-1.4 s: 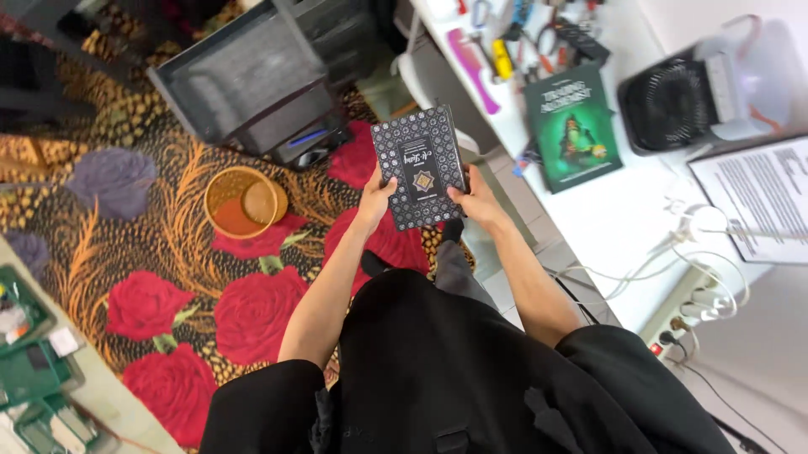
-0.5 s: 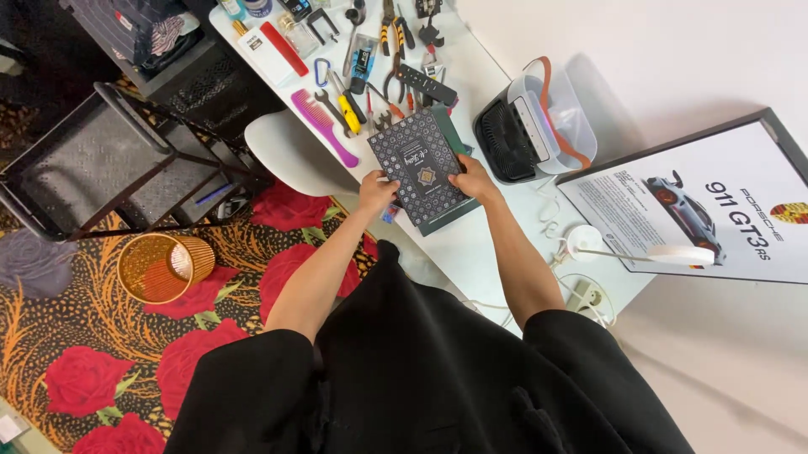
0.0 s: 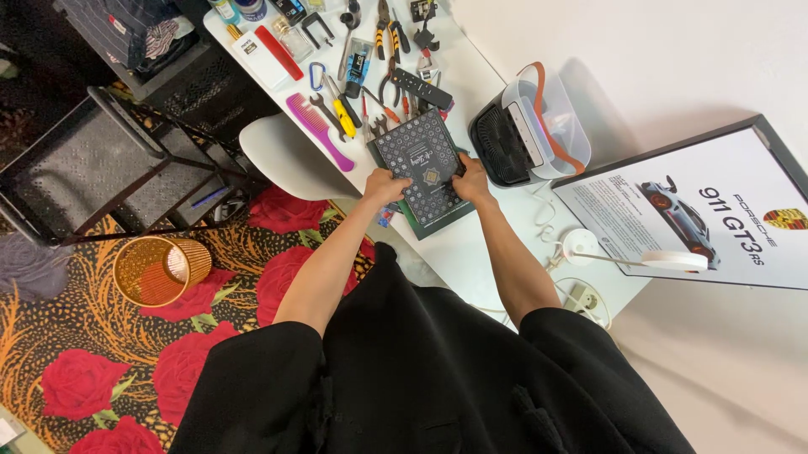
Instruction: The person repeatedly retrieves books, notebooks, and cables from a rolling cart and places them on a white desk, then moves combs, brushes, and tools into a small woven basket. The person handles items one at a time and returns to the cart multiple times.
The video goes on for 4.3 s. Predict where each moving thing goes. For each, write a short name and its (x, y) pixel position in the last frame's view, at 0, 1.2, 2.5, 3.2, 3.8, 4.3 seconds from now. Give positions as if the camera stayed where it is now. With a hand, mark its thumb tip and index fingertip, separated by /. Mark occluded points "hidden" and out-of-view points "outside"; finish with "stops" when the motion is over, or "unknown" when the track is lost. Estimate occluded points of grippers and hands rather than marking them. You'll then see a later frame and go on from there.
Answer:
black patterned book: (425, 169) (472, 191) stops
black and blue notebooks: (203, 193) (203, 193) (203, 193) (232, 218) (223, 234) (221, 260)
left hand: (410, 181)/(396, 184) (226, 221)/(200, 214) (211, 231)/(192, 231) (213, 223)/(204, 227) (199, 240)/(191, 239) (202, 275)/(199, 280)
right hand: (454, 177)/(460, 152) (258, 227)/(244, 190) (231, 226)/(227, 213) (223, 207)/(229, 198) (219, 219)/(220, 209) (218, 250)/(227, 235)

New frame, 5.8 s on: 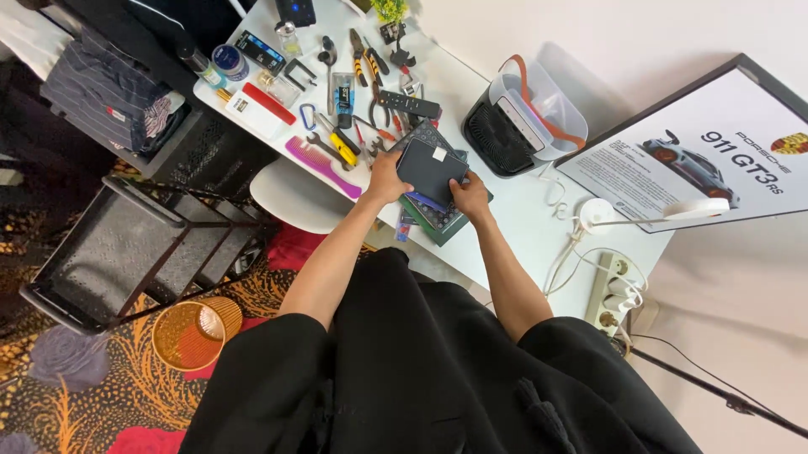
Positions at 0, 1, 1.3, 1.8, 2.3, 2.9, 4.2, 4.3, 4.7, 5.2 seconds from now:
black and blue notebooks: (431, 170) (413, 156) (424, 170) stops
coiled white cable: hidden hidden hidden hidden hidden hidden (243, 345) (259, 346) (257, 344) (275, 343)
gray hair styler with black cord: (245, 261) (245, 261) (245, 261) (245, 261) (245, 261) (245, 261) (245, 261) (245, 261) (245, 261) (265, 307)
left hand: (411, 188)/(401, 153) (381, 176)/(368, 151) (302, 215)/(279, 197) (222, 323)/(194, 319) (232, 373)/(216, 374) (265, 337)/(250, 333) (247, 337)/(249, 331) (251, 339)/(252, 335) (259, 335)/(256, 332) (276, 336)/(276, 336)
right hand: (451, 180)/(462, 172) (415, 181)/(425, 155) (325, 219)/(324, 192) (237, 321)/(220, 294) (248, 353)/(240, 333) (276, 318)/(269, 309) (250, 347)/(247, 345) (247, 336)/(249, 336) (267, 307)/(260, 296) (262, 309)/(259, 300)

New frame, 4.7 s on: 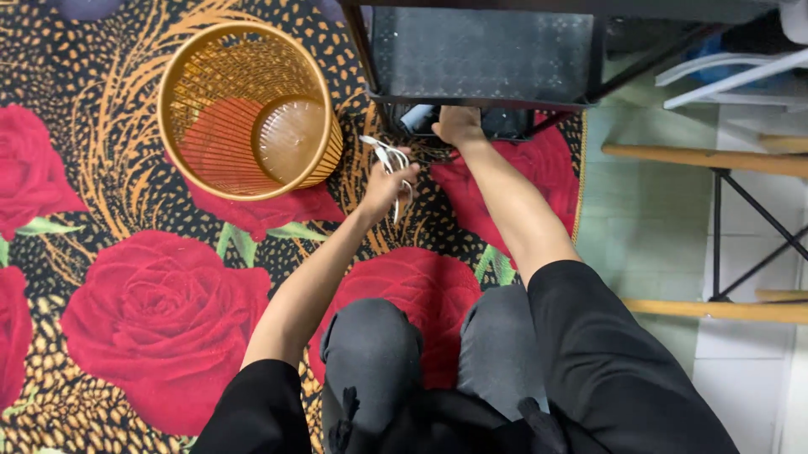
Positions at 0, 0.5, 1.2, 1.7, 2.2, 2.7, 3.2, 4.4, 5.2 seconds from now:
coiled white cable: (391, 170) (393, 186) (426, 254) (588, 419) outside outside outside outside outside
gray hair styler with black cord: (424, 119) (444, 130) (493, 271) outside hidden hidden outside outside outside
left hand: (414, 168)/(408, 153) (408, 184)/(404, 181) (452, 247)/(451, 229) (660, 428)/(632, 408) unknown
right hand: (435, 125)/(446, 99) (442, 130)/(454, 111) (482, 250)/(488, 224) outside/(675, 414) unknown

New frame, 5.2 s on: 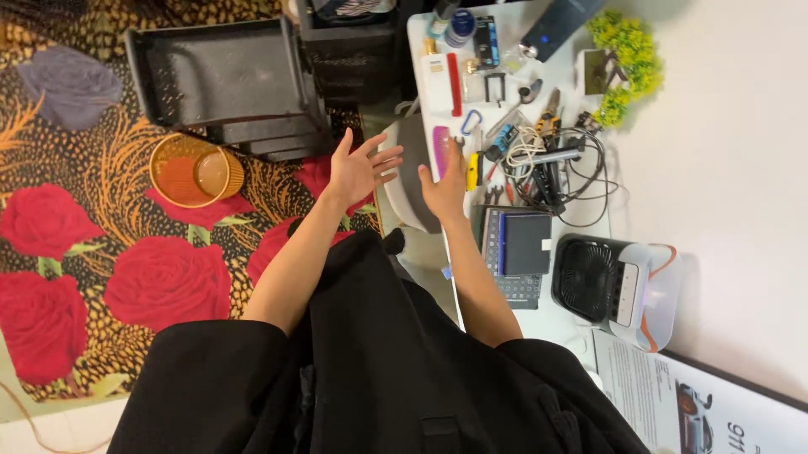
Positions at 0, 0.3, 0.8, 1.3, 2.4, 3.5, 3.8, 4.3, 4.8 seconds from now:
red comb: (454, 84) (454, 84) (454, 84) (454, 84) (491, 104) (496, 144) (474, 137) (476, 139) (489, 150)
blue carabiner: (471, 122) (471, 122) (471, 122) (471, 122) (471, 122) (471, 122) (471, 122) (520, 139) (531, 149)
left hand: (347, 129)/(387, 134) (240, 156)/(287, 148) (145, 214)/(183, 196) (178, 190)/(223, 174) (455, 144)/(456, 148) (514, 147)/(506, 153) (489, 131)/(501, 132) (502, 124)/(494, 133) (501, 127)/(505, 129)
right hand: (424, 167)/(452, 138) (313, 175)/(329, 139) (226, 179)/(238, 155) (253, 168)/(267, 151) (492, 137)/(499, 134) (497, 182)/(498, 184) (525, 145)/(541, 138) (526, 131)/(536, 131) (534, 146)/(529, 133)

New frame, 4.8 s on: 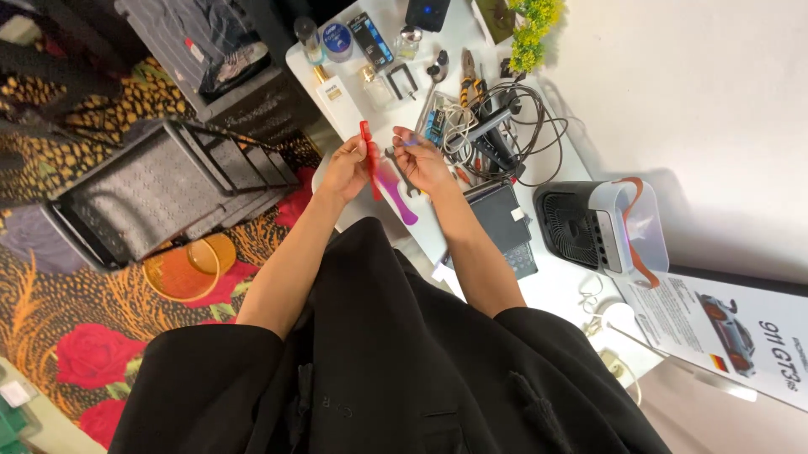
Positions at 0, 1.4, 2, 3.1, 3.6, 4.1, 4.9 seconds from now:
red comb: (371, 160) (253, 315) (249, 292) (195, 249) stops
blue carabiner: (412, 141) (264, 294) (253, 282) (198, 242) stops
purple wide-tooth comb: (394, 192) (394, 192) (394, 192) (394, 192) (394, 192) (394, 192) (364, 165)
left hand: (362, 140)/(368, 139) (209, 342)/(212, 343) (192, 339)/(199, 338) (129, 361)/(152, 336) (163, 307)/(199, 280) (263, 232)/(298, 223) (341, 176)/(349, 178)
right hand: (405, 143)/(397, 131) (217, 339)/(216, 331) (201, 309)/(200, 303) (183, 306)/(186, 302) (258, 261)/(253, 255) (346, 219)/(348, 209) (371, 196)/(381, 188)

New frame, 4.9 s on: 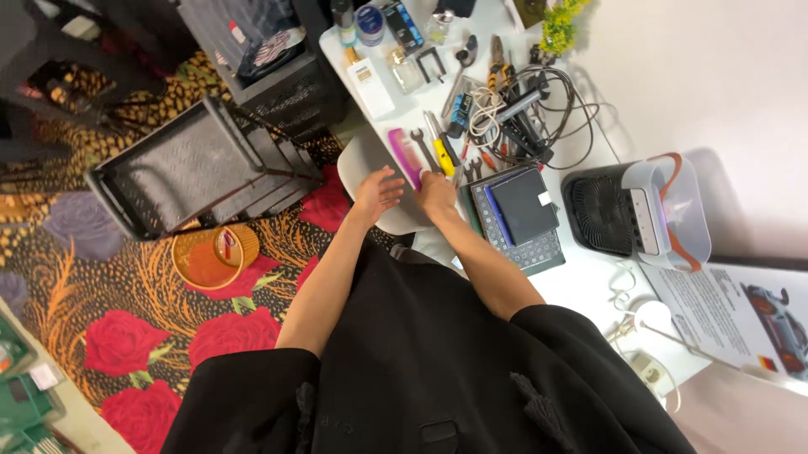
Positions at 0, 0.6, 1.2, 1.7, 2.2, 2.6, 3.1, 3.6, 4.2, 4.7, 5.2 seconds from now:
purple wide-tooth comb: (407, 158) (389, 138) (373, 134) (397, 124) (380, 153) (332, 193) (276, 278) (262, 335) (247, 337) (251, 329) (223, 291)
black U-shaped clamp: (431, 63) (431, 63) (434, 74) (441, 116) (417, 138) (350, 189) (269, 290) (244, 319) (222, 315) (181, 317) (181, 317)
left hand: (385, 169)/(392, 172) (397, 142)/(400, 141) (378, 132)/(380, 137) (392, 107)/(408, 110) (368, 137)/(390, 137) (335, 206)/(330, 191) (268, 293)/(270, 276) (256, 342)/(257, 335) (248, 344)/(251, 338) (256, 339)/(259, 336) (246, 343)/(249, 340)
right hand: (415, 190)/(425, 182) (412, 151)/(413, 147) (441, 94)/(438, 86) (443, 130)/(447, 114) (430, 141)/(425, 126) (355, 169)/(353, 174) (264, 273)/(269, 281) (249, 306)/(252, 310) (237, 306)/(239, 307) (246, 333)/(247, 334) (238, 309)/(240, 309)

